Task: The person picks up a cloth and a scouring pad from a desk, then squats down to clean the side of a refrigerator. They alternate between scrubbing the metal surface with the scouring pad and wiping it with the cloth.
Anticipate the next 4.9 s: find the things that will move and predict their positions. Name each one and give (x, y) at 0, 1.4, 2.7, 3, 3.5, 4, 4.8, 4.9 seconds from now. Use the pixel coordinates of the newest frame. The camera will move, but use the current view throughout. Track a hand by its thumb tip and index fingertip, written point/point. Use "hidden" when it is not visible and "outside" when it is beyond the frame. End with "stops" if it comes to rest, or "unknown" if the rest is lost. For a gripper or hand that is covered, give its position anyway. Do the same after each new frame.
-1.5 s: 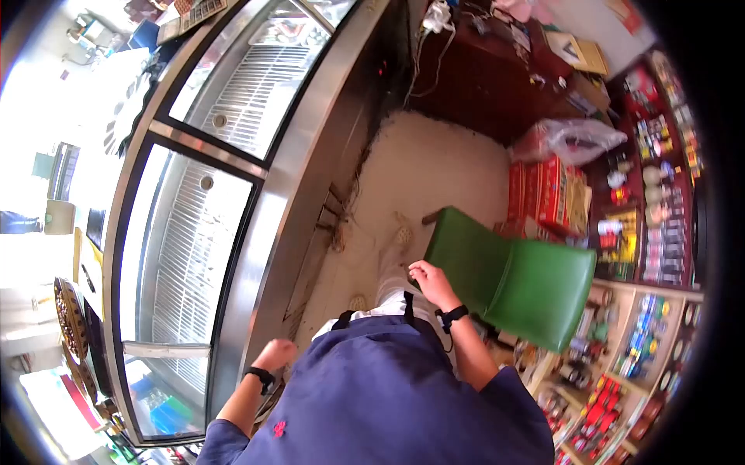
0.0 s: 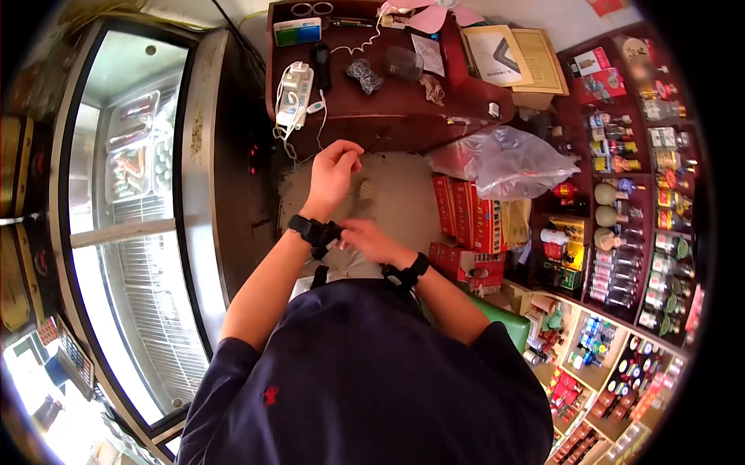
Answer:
small brown cloth: (433, 88) (306, 206) (274, 382) (281, 402) (283, 423) (326, 413) (310, 397) (312, 401)
steel wool scouring pad: (364, 77) (347, 87) (280, 385) (284, 398) (287, 430) (323, 422) (304, 398) (304, 397)
left hand: (353, 152)/(361, 151) (305, 221)/(295, 213) (287, 404)/(279, 406) (293, 422)/(286, 423) (294, 444)/(288, 444) (325, 432)/(321, 430) (316, 407)/(312, 406) (317, 408)/(314, 408)
right hand: (340, 231)/(332, 234) (348, 95)/(347, 79) (267, 395)/(262, 393) (275, 408)/(269, 406) (282, 436)/(273, 432) (323, 429)/(317, 424) (308, 402)/(298, 400) (309, 399)/(299, 399)

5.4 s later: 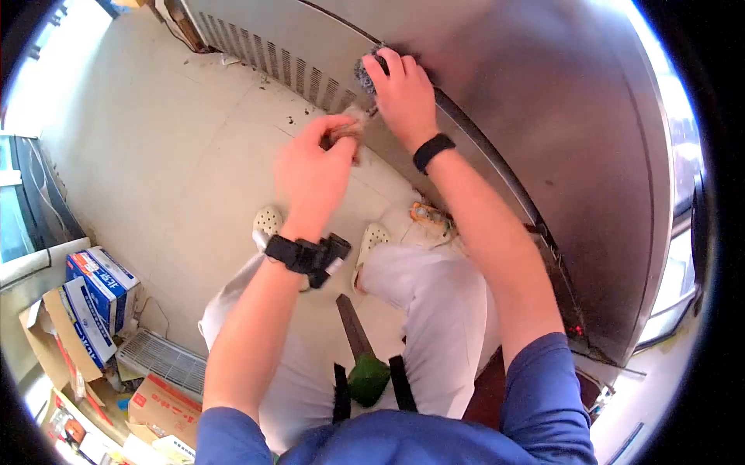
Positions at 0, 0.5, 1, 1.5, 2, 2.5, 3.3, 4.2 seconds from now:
small brown cloth: (348, 128) (292, 118) (271, 117) (269, 121) (286, 119) (291, 125) (261, 130) (252, 134)
steel wool scouring pad: (371, 73) (391, 81) (407, 87) hidden hidden hidden (377, 70) (371, 74)
left hand: (343, 143)/(341, 130) (289, 129)/(294, 116) (266, 126)/(272, 112) (271, 131)/(281, 119) (286, 129)/(291, 119) (288, 133)/(289, 122) (259, 138)/(259, 127) (248, 146)/(249, 132)
right hand: (379, 84)/(373, 62) (358, 74)/(355, 67) (360, 92)/(360, 92) (361, 80)/(359, 78) (330, 62)/(332, 62) (328, 67)/(329, 60) (337, 77)/(336, 71) (330, 82)/(332, 77)

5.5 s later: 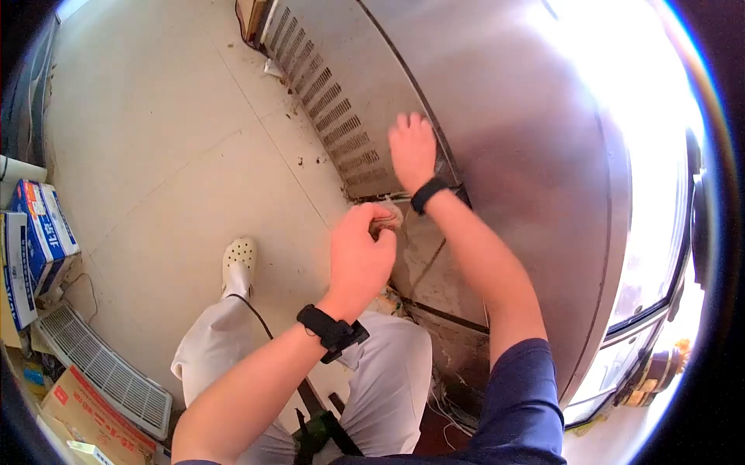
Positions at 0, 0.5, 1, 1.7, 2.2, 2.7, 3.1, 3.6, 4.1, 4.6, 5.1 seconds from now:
small brown cloth: (387, 219) (391, 222) (363, 192) (373, 194) (363, 196) (354, 195) (355, 194) (350, 190) (354, 188) (346, 187) (345, 194)
steel wool scouring pad: (438, 164) (386, 90) (400, 121) (416, 161) (404, 110) (390, 93) (387, 124) (381, 136) (381, 134) (387, 137) (396, 118)
left hand: (382, 226)/(384, 211) (386, 234)/(388, 221) (360, 207)/(361, 192) (371, 207)/(374, 193) (365, 201)/(364, 190) (353, 196)/(351, 179) (354, 197)/(353, 179) (349, 195)/(347, 176) (351, 195)/(351, 181) (345, 197)/(343, 183) (346, 203)/(345, 188)
right hand: (399, 138)/(400, 137) (393, 87)/(395, 88) (373, 99)/(373, 99) (387, 142)/(385, 132) (372, 90)/(373, 87) (363, 72)/(364, 68) (367, 106)/(368, 102) (361, 120)/(362, 115) (356, 119)/(357, 112) (362, 120)/(360, 118) (362, 103)/(361, 100)

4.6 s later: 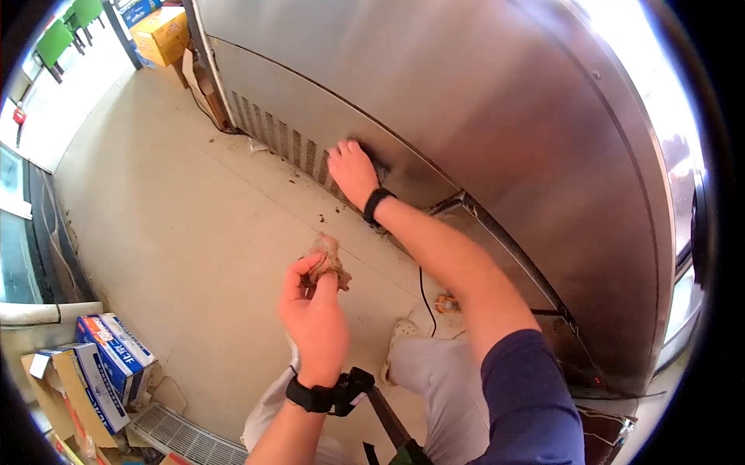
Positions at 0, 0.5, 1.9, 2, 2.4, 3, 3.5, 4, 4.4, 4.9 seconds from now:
small brown cloth: (327, 263) (330, 269) (350, 269) (350, 274) (367, 259) (352, 245) (422, 180) (390, 166) (371, 146) (324, 128)
steel wool scouring pad: (376, 170) (373, 149) (425, 179) (420, 162) (396, 212) (357, 289) (374, 301) (388, 310) (393, 310) (396, 312)
left hand: (329, 274)/(324, 260) (334, 277)/(329, 263) (354, 285)/(351, 268) (353, 285)/(352, 269) (372, 274)/(369, 261) (350, 245)/(348, 230) (424, 186)/(422, 177) (429, 199)/(422, 192) (414, 161)/(371, 136) (373, 144)/(356, 118)
right hand: (345, 166)/(342, 164) (335, 151)/(333, 148) (382, 174)/(382, 174) (369, 160)/(366, 159) (377, 167)/(374, 164) (370, 281)/(364, 278) (358, 289)/(358, 282) (391, 301)/(390, 290) (399, 299)/(398, 301) (402, 310)/(401, 304)

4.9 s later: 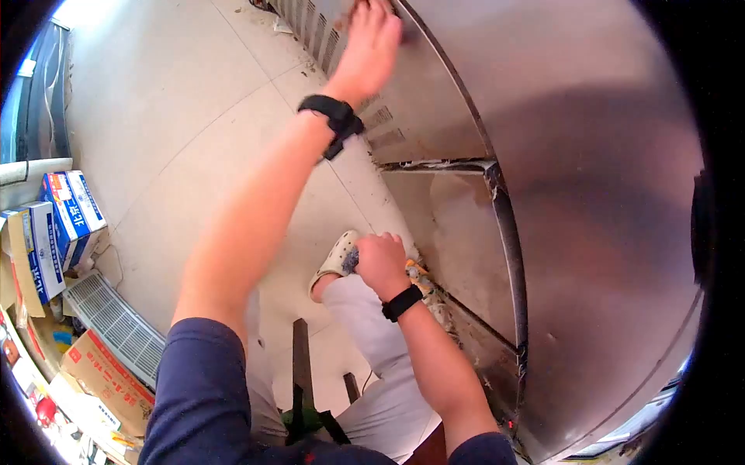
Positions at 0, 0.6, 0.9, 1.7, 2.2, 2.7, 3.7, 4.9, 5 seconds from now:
small brown cloth: (355, 14) outside (370, 12) (385, 73) (397, 119) (377, 95) (375, 108) (373, 118) (365, 113)
steel wool scouring pad: (353, 259) (350, 264) (346, 264) (346, 261) (348, 266) (350, 266) (345, 270) stops
left hand: (408, 56)/(400, 19) outside (405, 38)/outside (405, 97)/(382, 53) (399, 157)/(395, 127) (402, 140)/(395, 111) (414, 130)/(390, 101) (401, 123)/(387, 109) (386, 105)/(379, 109)
right hand: (361, 259)/(362, 253) (353, 269)/(352, 254) (350, 272)/(350, 259) (353, 262)/(353, 255) (357, 270)/(356, 267) (359, 265)/(357, 264) (351, 271)/(355, 264) stops

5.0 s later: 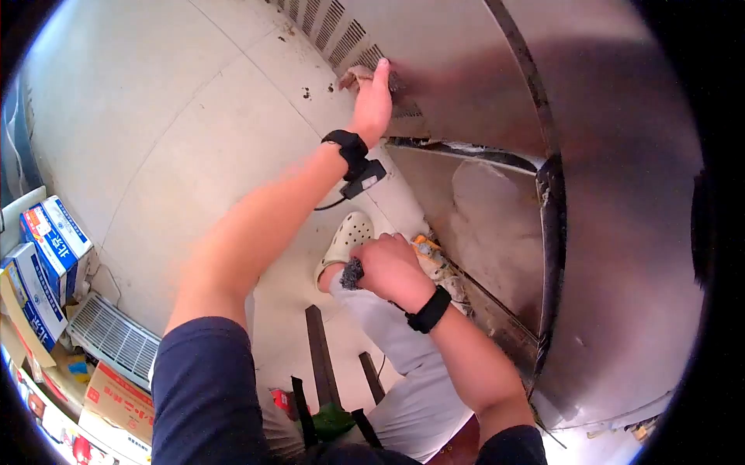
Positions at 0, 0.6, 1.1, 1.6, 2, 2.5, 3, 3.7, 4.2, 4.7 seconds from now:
small brown cloth: (363, 80) (381, 75) (379, 72) (375, 69) (407, 56) (432, 9) (477, 162) (359, 221) (256, 156) (76, 222)
steel wool scouring pad: (353, 273) (352, 274) (353, 273) (354, 274) (351, 276) (362, 223) (357, 212) (346, 189) (300, 163) (338, 260)
left hand: (391, 70)/(380, 73) (436, 89)/(394, 62) (433, 88)/(395, 63) (431, 100)/(399, 71) (461, 118)/(422, 62) (490, 97)/(463, 31) (478, 169)/(473, 160) (354, 213)/(357, 193) (211, 162)/(214, 155) (56, 232)/(63, 228)
right hand: (363, 276)/(363, 267) (361, 279)/(362, 270) (362, 274)/(361, 263) (362, 274)/(365, 266) (364, 275)/(364, 265) (367, 236)/(369, 218) (362, 230)/(362, 216) (349, 203)/(359, 173) (308, 181)/(308, 156) (357, 275)/(334, 242)

